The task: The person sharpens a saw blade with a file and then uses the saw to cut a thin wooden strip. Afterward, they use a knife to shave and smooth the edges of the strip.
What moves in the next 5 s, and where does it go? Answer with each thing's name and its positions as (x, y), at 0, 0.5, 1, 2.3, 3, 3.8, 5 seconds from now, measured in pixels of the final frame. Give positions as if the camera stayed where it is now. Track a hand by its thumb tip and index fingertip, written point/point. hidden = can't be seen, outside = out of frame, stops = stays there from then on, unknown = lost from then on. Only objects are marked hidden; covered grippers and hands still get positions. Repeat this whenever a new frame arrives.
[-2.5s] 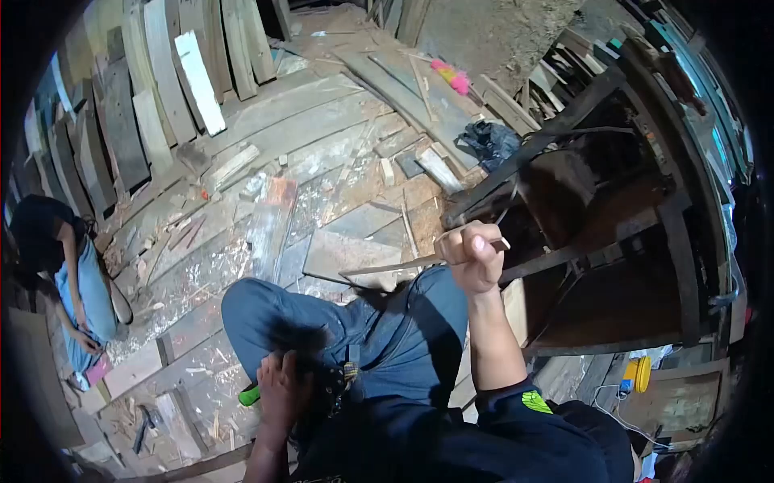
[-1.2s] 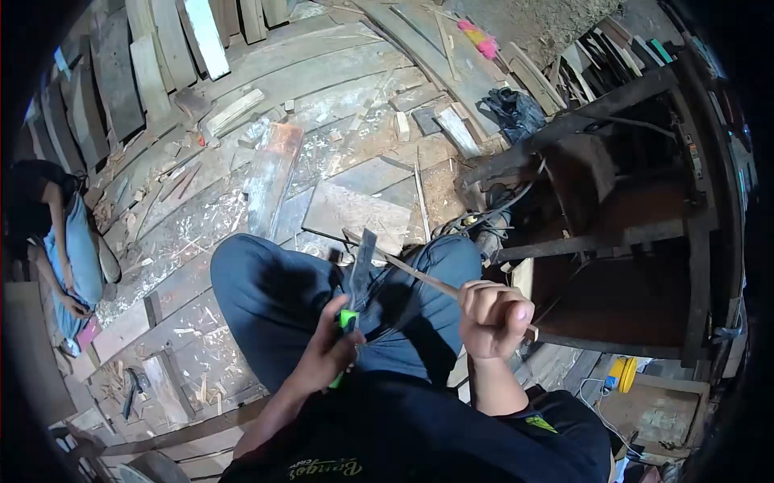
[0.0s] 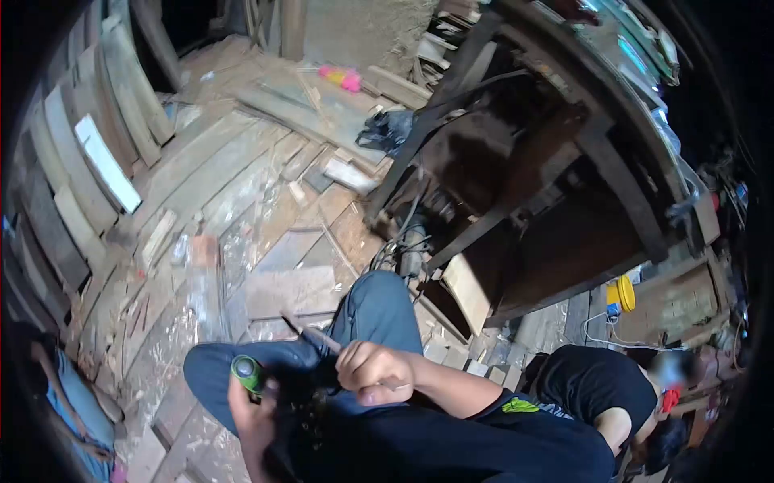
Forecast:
green-handled chisel: (254, 382) (269, 399) (239, 399) (233, 378) (230, 403) (231, 424) (312, 438)
thin wooden strip: (334, 347) (341, 349) (357, 336) (371, 347) (317, 283) (313, 334) (336, 376)
left hand: (272, 378)/(260, 367) (297, 391)/(280, 379) (266, 382)/(254, 373) (242, 368)/(250, 381) (243, 390)/(248, 406) (235, 408)/(234, 410) (352, 468)/(331, 465)
right hand: (357, 395)/(375, 384) (350, 371)/(350, 352) (336, 324)/(350, 339) (366, 353)/(376, 358) (286, 245)/(299, 267) (373, 332)/(386, 342) (366, 434)/(367, 421)

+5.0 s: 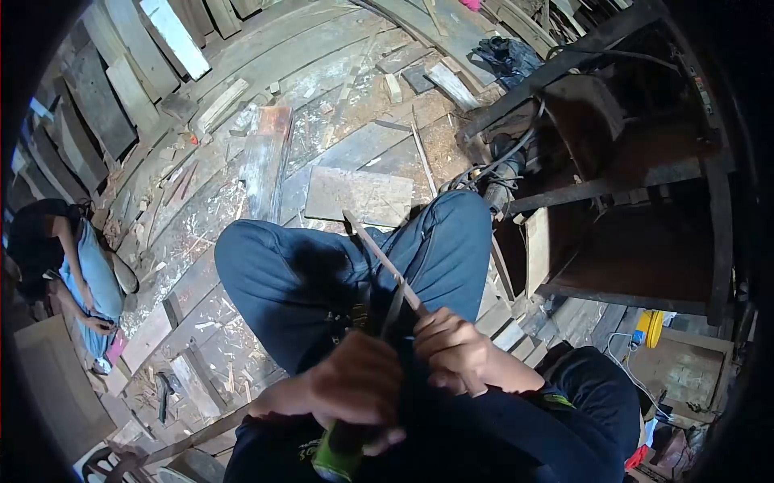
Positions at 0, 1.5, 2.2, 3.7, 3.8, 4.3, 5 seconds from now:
green-handled chisel: (366, 377) (374, 379) (366, 365) (406, 383) (410, 389) (402, 380) (391, 364)
left hand: (406, 427)/(380, 417) (412, 432)/(381, 418) (410, 407)/(387, 396) (431, 432)/(420, 419) (438, 442)/(424, 428) (432, 427)/(405, 414) (424, 410)/(404, 397)
right hand: (421, 379)/(429, 364) (464, 367)/(472, 355) (498, 340)/(467, 351) (508, 338)/(472, 351) (500, 347)/(465, 355) (503, 343)/(469, 352) (462, 370)/(471, 356)

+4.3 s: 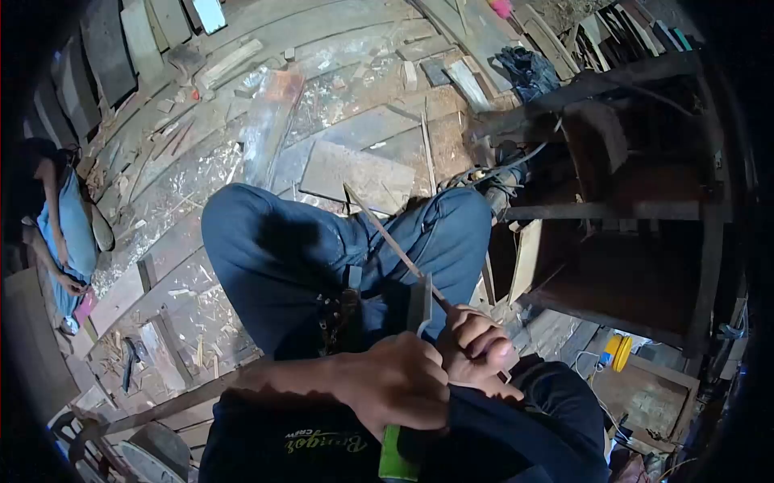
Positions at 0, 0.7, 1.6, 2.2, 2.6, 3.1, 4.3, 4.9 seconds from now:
green-handled chisel: (410, 377) (400, 358) (384, 376) (385, 356) (383, 385) (386, 383) (388, 374) (388, 367)
thin wooden strip: (426, 283) (421, 282) (405, 297) stops
left hand: (439, 427)/(412, 412) (430, 409)/(411, 395) (404, 432)/(398, 411) (416, 415)/(399, 395) (403, 445)/(387, 419) (403, 438)/(392, 410) (397, 436)/(395, 410) (393, 431)/(392, 409)
right hand: (512, 346)/(471, 352) (472, 370)/(474, 357) (423, 388)/(435, 377) (416, 391)/(426, 382) (419, 395)/(423, 385) (418, 391)/(418, 381) (439, 386)/(440, 377) (447, 385)/(439, 376)

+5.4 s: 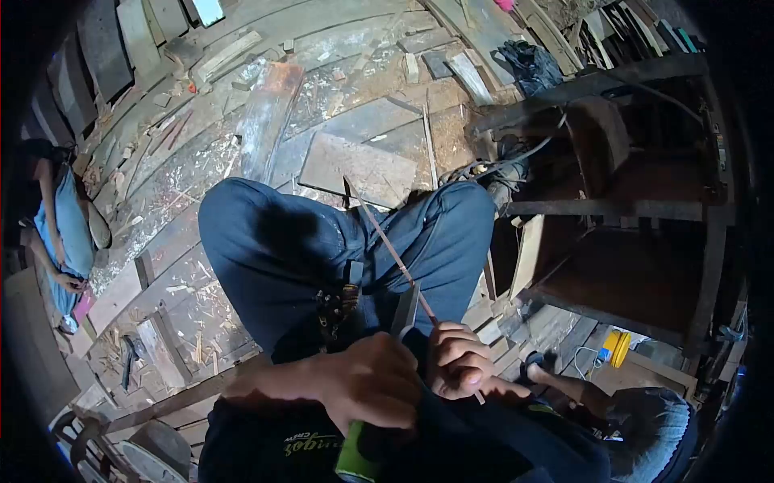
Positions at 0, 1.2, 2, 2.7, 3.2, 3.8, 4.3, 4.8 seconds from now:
green-handled chisel: (380, 377) (392, 386) (397, 372) (392, 360) (385, 369) (380, 350) (381, 359) (389, 370)
left hand: (405, 448)/(393, 422) (417, 445)/(403, 423) (419, 419)/(410, 403) (407, 420)/(402, 392) (417, 423)/(397, 410) (403, 416)/(388, 399) (406, 415)/(391, 401) (414, 427)/(405, 413)
right hand: (475, 386)/(448, 372) (477, 372)/(446, 365) (474, 375)/(444, 368) (426, 383)/(435, 376) (416, 390)/(418, 382) (408, 400)/(408, 387) (405, 399)/(419, 385) (408, 396)/(423, 383)

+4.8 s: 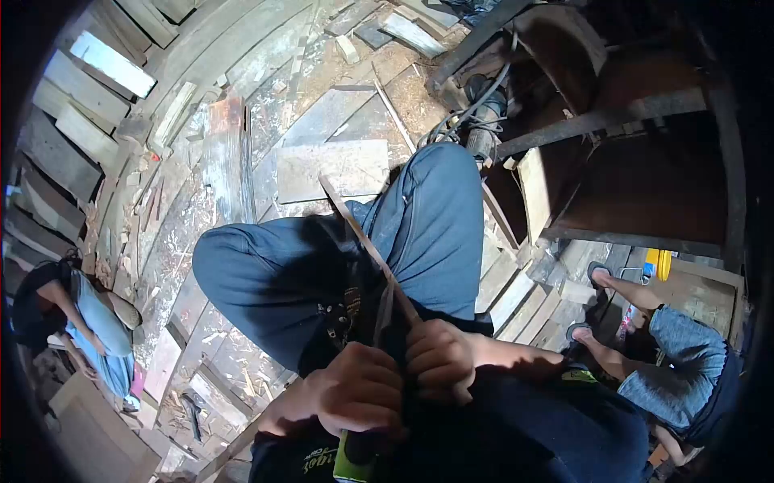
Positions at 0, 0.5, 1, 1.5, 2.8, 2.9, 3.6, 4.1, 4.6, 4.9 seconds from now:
green-handled chisel: (369, 384) (378, 376) (370, 364) (365, 360) (415, 351) (419, 369) (378, 381) (389, 394) (375, 381) (374, 349)
thin wooden strip: (395, 287) (397, 289) (421, 295) (453, 279) (411, 269) (404, 271) (384, 273) (382, 281) stops
left hand: (404, 437)/(395, 424) (410, 427)/(399, 418) (382, 429)/(376, 417) (366, 426)/(357, 401) (444, 400)/(443, 390) (441, 405)/(441, 395) (406, 426)/(401, 415) (406, 443)/(400, 427) (399, 428)/(379, 416) (412, 401)/(394, 390)
right hand: (415, 396)/(430, 378) (413, 398)/(430, 381) (419, 389)/(436, 377) (454, 333)/(453, 334) (510, 331)/(470, 344) (496, 343)/(462, 351) (447, 375)/(456, 361) (432, 382)/(445, 367) (429, 384)/(443, 366) (426, 381)/(439, 366)

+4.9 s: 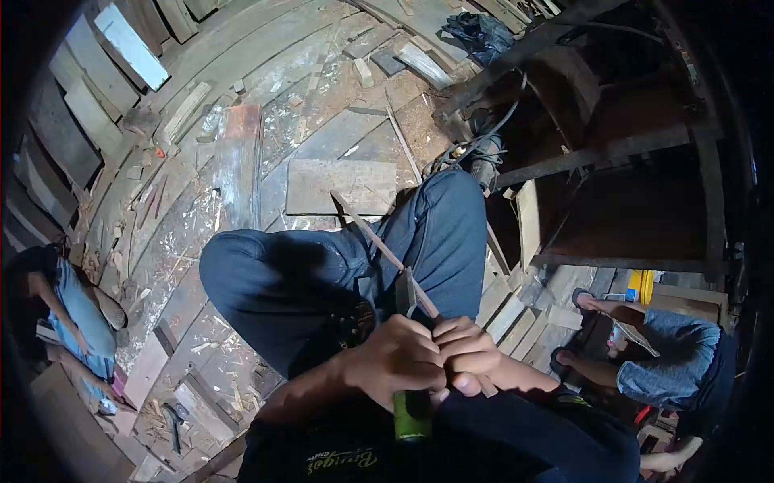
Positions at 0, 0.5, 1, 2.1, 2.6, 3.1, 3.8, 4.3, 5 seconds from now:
green-handled chisel: (410, 350) (316, 317) (268, 226) (271, 221) (274, 223) (331, 184) (337, 187) (343, 191) (310, 193)
thin wooden strip: (414, 289) (419, 282) (390, 223) (376, 98) (357, 94) (358, 136) (383, 158) (407, 157) (407, 172)
left hand: (447, 397)/(429, 389) (352, 321)/(331, 312) (239, 201)/(244, 212) (262, 193)/(260, 208) (263, 193)/(262, 205) (353, 166)/(342, 158) (361, 173)/(348, 172) (365, 177)/(358, 174) (322, 177)/(325, 180)
right hand: (459, 377)/(464, 367) (468, 354)/(476, 344) (472, 226)/(470, 247) outside/(420, 4) outside/(393, 27) (334, 51)/(369, 104) (373, 78)/(400, 136) (436, 82)/(453, 138) (450, 110)/(465, 159)

